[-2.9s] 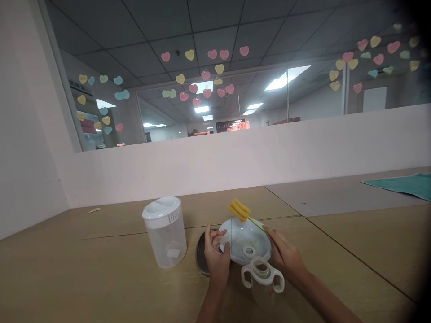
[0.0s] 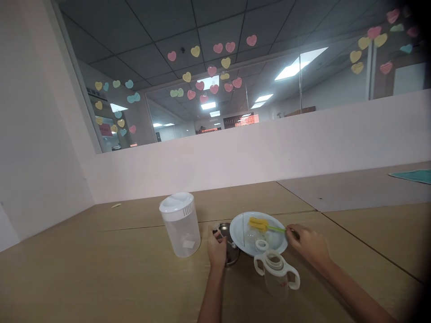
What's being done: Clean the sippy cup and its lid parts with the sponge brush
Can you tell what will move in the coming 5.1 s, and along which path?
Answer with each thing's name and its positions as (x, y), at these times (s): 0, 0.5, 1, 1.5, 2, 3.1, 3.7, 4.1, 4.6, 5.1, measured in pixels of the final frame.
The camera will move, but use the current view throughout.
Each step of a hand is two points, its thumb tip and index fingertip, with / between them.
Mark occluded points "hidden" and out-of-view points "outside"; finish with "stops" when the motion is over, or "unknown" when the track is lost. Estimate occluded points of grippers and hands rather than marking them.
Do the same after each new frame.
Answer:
yellow sponge brush with green handle: (272, 228) (272, 228) (273, 231) (272, 239) (270, 233) (272, 226) (275, 227) (276, 221) (277, 219) (283, 231)
clear plastic cap: (251, 237) (251, 237) (251, 237) hidden hidden (237, 228) (223, 231) (225, 233) (225, 233) hidden
left hand: (226, 235)/(212, 223) (220, 235)/(221, 225) (227, 235)/(231, 232) (244, 238)/(247, 241) (246, 239)/(245, 226) (241, 236)/(241, 230) (221, 233)/(217, 224) (224, 240)/(224, 228) (224, 241)/(223, 230) (228, 235)/(229, 225)
right hand: (290, 230)/(288, 232) (291, 229)/(288, 229) (292, 227)/(290, 222) (293, 230)/(290, 228) (290, 226)/(288, 224) (297, 225)/(295, 221) (300, 225)/(297, 222) (295, 225)/(293, 228) (291, 224)/(294, 230) (307, 223)/(311, 233)

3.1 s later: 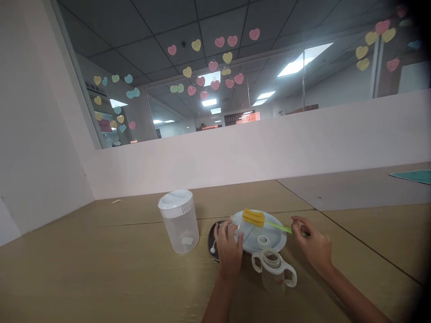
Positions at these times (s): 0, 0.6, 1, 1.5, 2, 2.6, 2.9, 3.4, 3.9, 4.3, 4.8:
yellow sponge brush with green handle: (271, 224) (273, 225) (275, 219) (276, 217) (281, 229) (274, 231) (271, 233) (275, 226) stops
clear plastic cap: (236, 225) (222, 228) (223, 230) (224, 230) hidden hidden hidden hidden hidden hidden hidden
left hand: (239, 234)/(239, 227) (220, 230)/(215, 221) (223, 237)/(222, 225) (222, 238)/(222, 227) (227, 232)/(227, 222) (240, 235)/(245, 236) (245, 237)/(250, 241) (248, 238)/(252, 234) (256, 240)/(255, 233) (255, 241)/(254, 238) (257, 244)/(257, 242)
right hand: (295, 223)/(293, 220) (298, 224)/(296, 220) (294, 223)/(292, 226) (290, 222)/(292, 228) (305, 221)/(309, 231) (293, 223)/(297, 234) (293, 225)/(294, 234) (298, 223)/(299, 233) stops

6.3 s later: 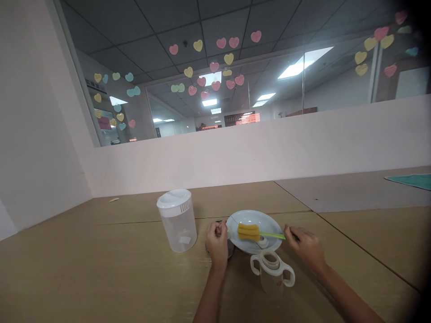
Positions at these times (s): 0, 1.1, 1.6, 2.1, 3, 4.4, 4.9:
yellow sponge brush with green handle: (265, 235) (269, 239) (270, 240) (274, 225) (269, 230) (274, 227) (276, 220)
clear sippy cup with white handles: (272, 272) (272, 272) (272, 272) (272, 272) (272, 272) (272, 272) (285, 278)
white screw collar ring: (263, 242) (254, 245) (253, 247) (249, 232) (245, 233) hidden (226, 247)
left hand: (223, 223)/(224, 234) (247, 240)/(249, 245) (259, 249)/(254, 241) (251, 240)/(249, 233) (249, 238)/(244, 224) (225, 236)/(229, 230) (298, 293)/(281, 254)
right hand: (287, 228)/(288, 234) (283, 227)/(288, 236) (286, 227)/(289, 236) (295, 220)/(297, 232) (291, 223)/(297, 235) (297, 221)/(299, 231) (299, 219)/(299, 230)

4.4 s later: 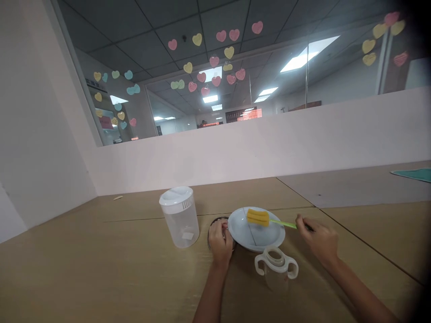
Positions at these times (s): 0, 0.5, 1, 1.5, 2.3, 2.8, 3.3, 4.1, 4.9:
yellow sponge brush with green handle: (275, 223) (278, 215) (277, 215) (281, 210) (270, 227) (262, 230) (283, 210) hidden hidden
clear sippy cup with white handles: (276, 267) (286, 272) (295, 273) (264, 251) (230, 225) (236, 226) (222, 222) (277, 264) (281, 266)
left hand: (227, 232)/(231, 226) (299, 286)/(283, 249) (316, 298)/(298, 262) unknown
right hand: (299, 217)/(301, 226) (300, 214)/(301, 225) (299, 214)/(298, 225) (298, 213)/(300, 227) (286, 220)/(295, 235) (282, 223)/(288, 237) (302, 213)/(302, 223) (290, 233)/(291, 240) (288, 233)/(290, 241)

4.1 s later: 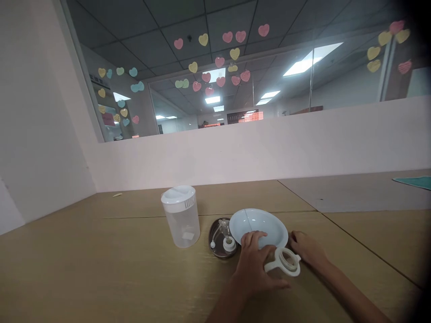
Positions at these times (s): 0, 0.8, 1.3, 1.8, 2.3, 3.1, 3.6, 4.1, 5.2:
clear sippy cup with white handles: (279, 267) (284, 270) (290, 274) (285, 276) stops
silicone spout with weighted straw: (216, 233) (216, 233) (216, 233) (216, 233) (220, 229) (245, 226) (246, 231) stops
thin wire straw brush: (249, 221) (249, 221) (249, 221) (249, 221) (249, 221) (252, 219) (260, 206) (257, 198) (254, 207)
left hand: (295, 293)/(278, 252) (297, 296)/(282, 258) (299, 302)/(282, 270) (239, 234)/(240, 236) (218, 233)/(220, 236) (245, 236)/(243, 220) (248, 234)/(249, 238) (246, 233)/(250, 235) (247, 233)/(251, 234)
right hand: (292, 236)/(293, 244) (290, 237)/(292, 245) (289, 237)/(291, 244) (290, 237)/(292, 245) (296, 221)/(296, 222) (256, 231)/(254, 234) (260, 205)/(251, 198) (251, 215)/(249, 214) (250, 217)/(248, 219)

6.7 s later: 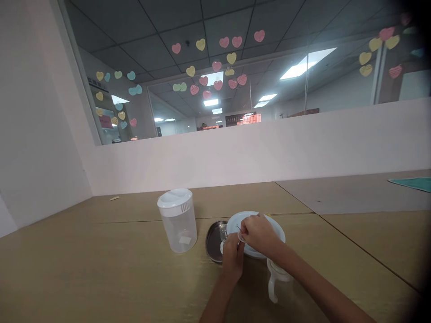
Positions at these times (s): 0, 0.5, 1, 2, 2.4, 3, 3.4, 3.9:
left hand: (242, 239)/(247, 242) (244, 240)/(248, 232) (244, 238)/(250, 241) (243, 235)/(249, 240) (241, 234)/(247, 242) (242, 233)/(247, 237) (245, 235)/(249, 242) (246, 240)/(252, 248)
right hand: (246, 230)/(245, 236) (234, 224)/(236, 234) (237, 224)/(246, 239) (237, 222)/(245, 238) (239, 229)/(242, 238) (240, 228)/(241, 236) (239, 221)/(242, 228) (241, 216)/(246, 224)

